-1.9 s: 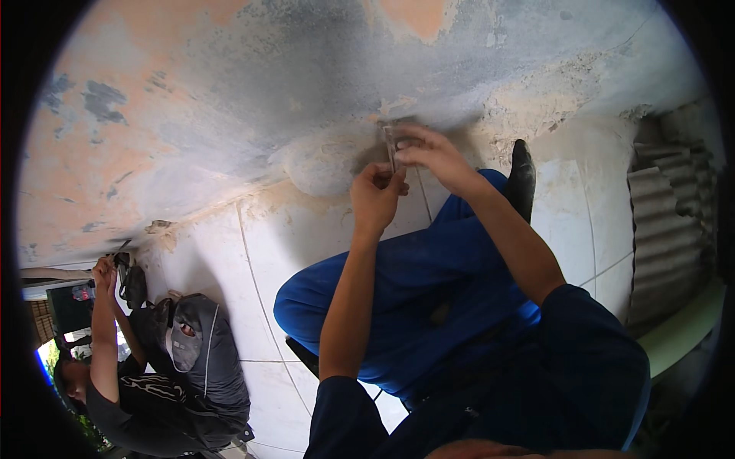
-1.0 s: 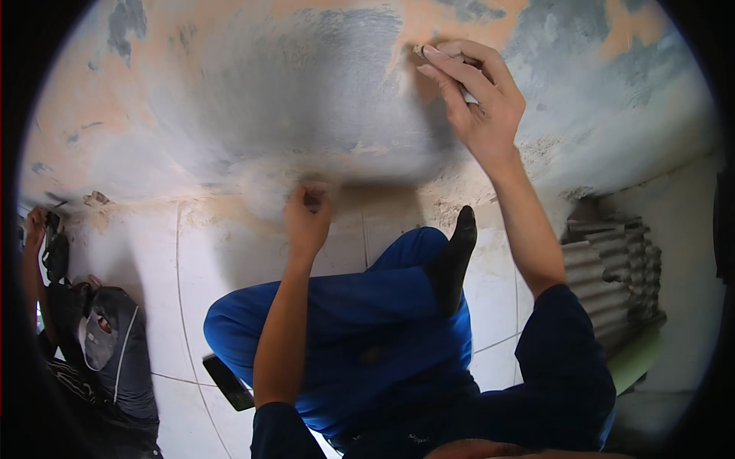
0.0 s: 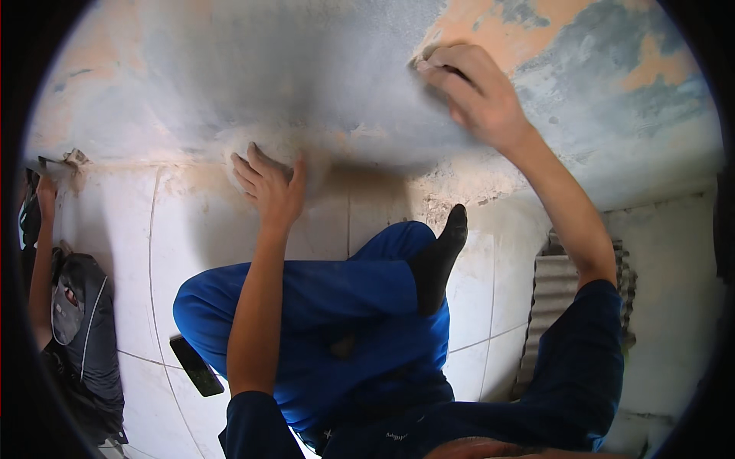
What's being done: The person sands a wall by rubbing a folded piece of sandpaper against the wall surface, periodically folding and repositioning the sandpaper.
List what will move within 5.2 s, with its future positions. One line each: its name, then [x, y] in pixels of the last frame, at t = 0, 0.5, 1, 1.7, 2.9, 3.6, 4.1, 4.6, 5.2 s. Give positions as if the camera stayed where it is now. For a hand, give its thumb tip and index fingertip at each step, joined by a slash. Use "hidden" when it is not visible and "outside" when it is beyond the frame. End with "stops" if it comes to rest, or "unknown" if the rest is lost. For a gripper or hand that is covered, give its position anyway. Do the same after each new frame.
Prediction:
folded piece of sandpaper: [426, 61] [420, 61] [429, 51] [458, 20] [436, 45] [419, 56] [425, 68] [440, 67] [429, 85]
right hand: [445, 83]/[426, 66] [441, 85]/[422, 67] [456, 75]/[439, 52] [478, 54]/[460, 21] [453, 63]/[440, 42] [445, 86]/[421, 63] [450, 81]/[430, 62] [460, 78]/[446, 61] [447, 106]/[437, 90]

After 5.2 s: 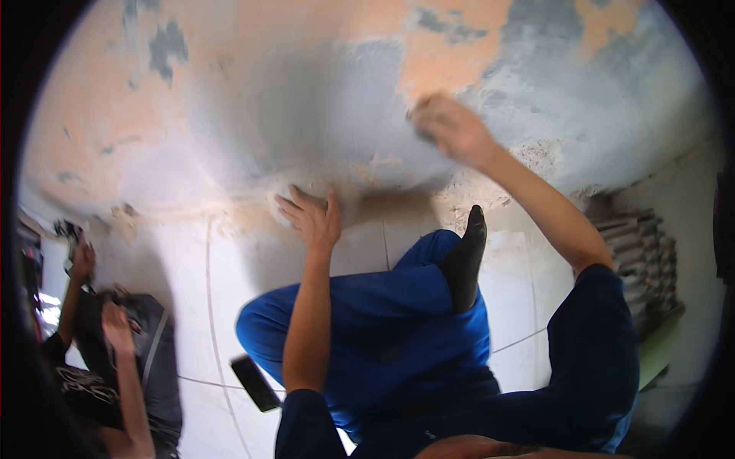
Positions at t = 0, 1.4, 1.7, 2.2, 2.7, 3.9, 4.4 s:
folded piece of sandpaper: [417, 116] [360, 202] [364, 202] [367, 200] [351, 203] [373, 204] [356, 203]
left hand: [334, 193]/[289, 186] [360, 218]/[351, 211] [359, 220]/[353, 212] [361, 214]/[348, 203] [332, 197]/[332, 191] [377, 219]/[371, 220] [361, 208]/[357, 202]
right hand: [436, 129]/[423, 119] [365, 212]/[371, 199] [369, 211]/[373, 193] [376, 205]/[380, 186] [372, 209]/[373, 209] [377, 203]/[371, 201] [371, 207]/[365, 201]

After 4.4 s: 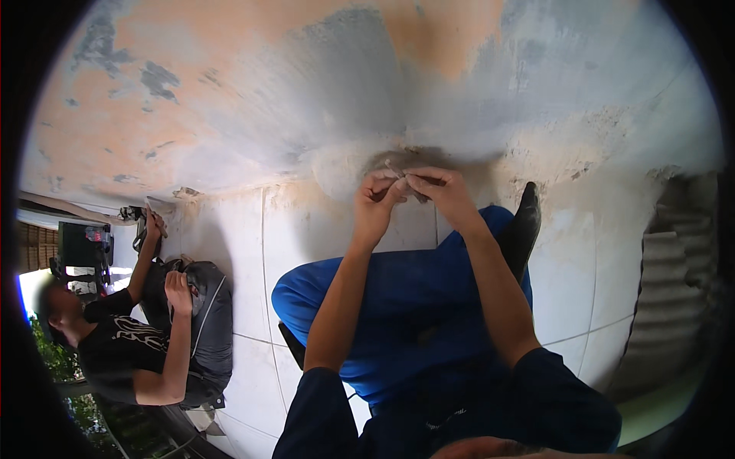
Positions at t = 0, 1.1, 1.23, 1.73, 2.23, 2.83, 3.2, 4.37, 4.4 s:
folded piece of sandpaper: [396, 176] [371, 117] [361, 61] [377, 62] [378, 69] [376, 174] [376, 178] [355, 46] [358, 45]
left hand: [401, 181]/[398, 174] [366, 116]/[342, 92] [359, 63]/[333, 39] [371, 64]/[366, 47] [371, 72]/[365, 58] [381, 184]/[364, 166] [390, 184]/[374, 168] [369, 64]/[355, 55] [365, 54]/[350, 45]
right hand: [412, 180]/[407, 173] [394, 204]/[400, 187] [390, 210]/[396, 191] [382, 218]/[389, 198] [384, 225]/[390, 204] [390, 219]/[392, 206] [398, 208]/[403, 202] [386, 214]/[390, 202] [385, 215]/[388, 203]

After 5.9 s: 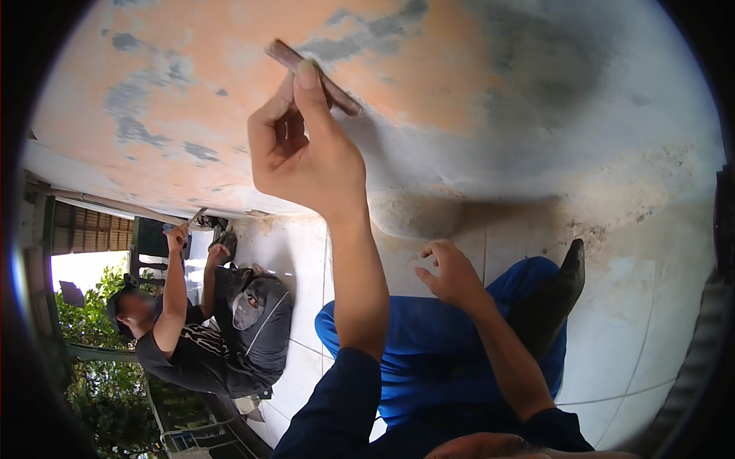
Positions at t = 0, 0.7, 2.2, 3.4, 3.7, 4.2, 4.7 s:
folded piece of sandpaper: [315, 78] [367, 125] [402, 149] [346, 91] [391, 119] [368, 89] [358, 66]
left hand: [309, 76]/[303, 86] [366, 129]/[359, 137] [432, 253]/[427, 244] [418, 243]/[415, 238] [424, 243]/[421, 237] [419, 242]/[417, 237] [418, 241]/[412, 237]
right hand: [419, 272]/[426, 257] [417, 274]/[426, 259] [399, 142]/[412, 129] [345, 78]/[343, 76] [387, 102]/[388, 97] [364, 69]/[355, 64] [360, 50]/[353, 45]

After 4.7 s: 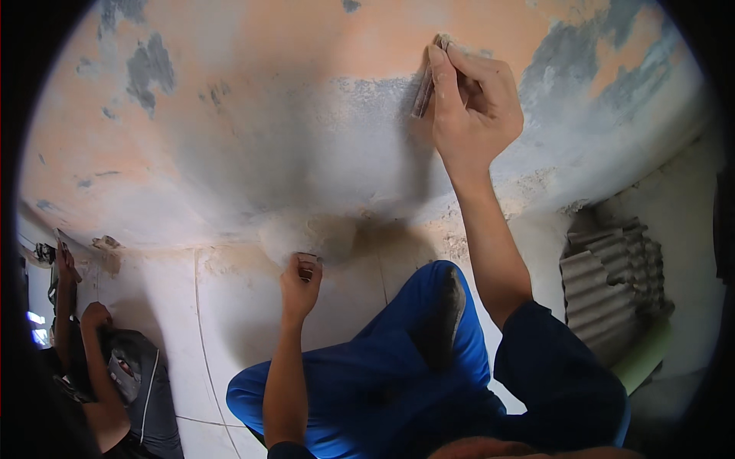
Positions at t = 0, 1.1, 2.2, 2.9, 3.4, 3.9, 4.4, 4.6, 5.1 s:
folded piece of sandpaper: [430, 78] [419, 133] [411, 142] [407, 123] [397, 149] [402, 145] [408, 118] [410, 137] [398, 144]
right hand: [438, 70]/[446, 66] [417, 119]/[425, 115] [411, 128]/[418, 125] [412, 107]/[418, 105] [405, 139]/[411, 139] [401, 142]/[408, 136] [409, 111]/[419, 102] [412, 136]/[418, 129] [399, 149]/[406, 137]

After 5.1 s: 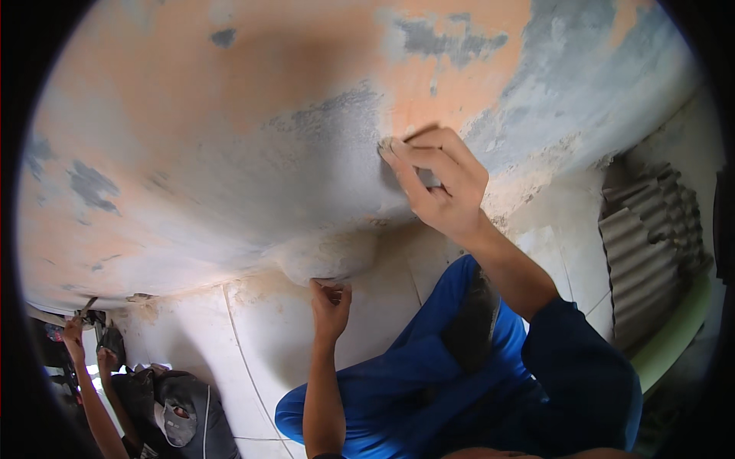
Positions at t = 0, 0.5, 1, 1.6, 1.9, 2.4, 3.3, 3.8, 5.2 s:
folded piece of sandpaper: [388, 154] [379, 134] [457, 266] [404, 255] [386, 268] [379, 256] [370, 255] [378, 273] [339, 213]
left hand: [349, 286]/[330, 287] [350, 286]/[328, 283] [357, 299]/[330, 284] [386, 288]/[392, 281] [386, 287]/[383, 281] [378, 282]/[374, 278] [370, 281]/[365, 278] [382, 290]/[371, 288] [343, 215]/[315, 180]
right hand: [391, 157]/[394, 144] [387, 134]/[387, 126] [458, 239]/[452, 237] [413, 234]/[407, 230] [393, 249]/[387, 244] [391, 255]/[389, 230] [390, 254]/[388, 226] [381, 261]/[379, 256] [381, 260]/[378, 251]

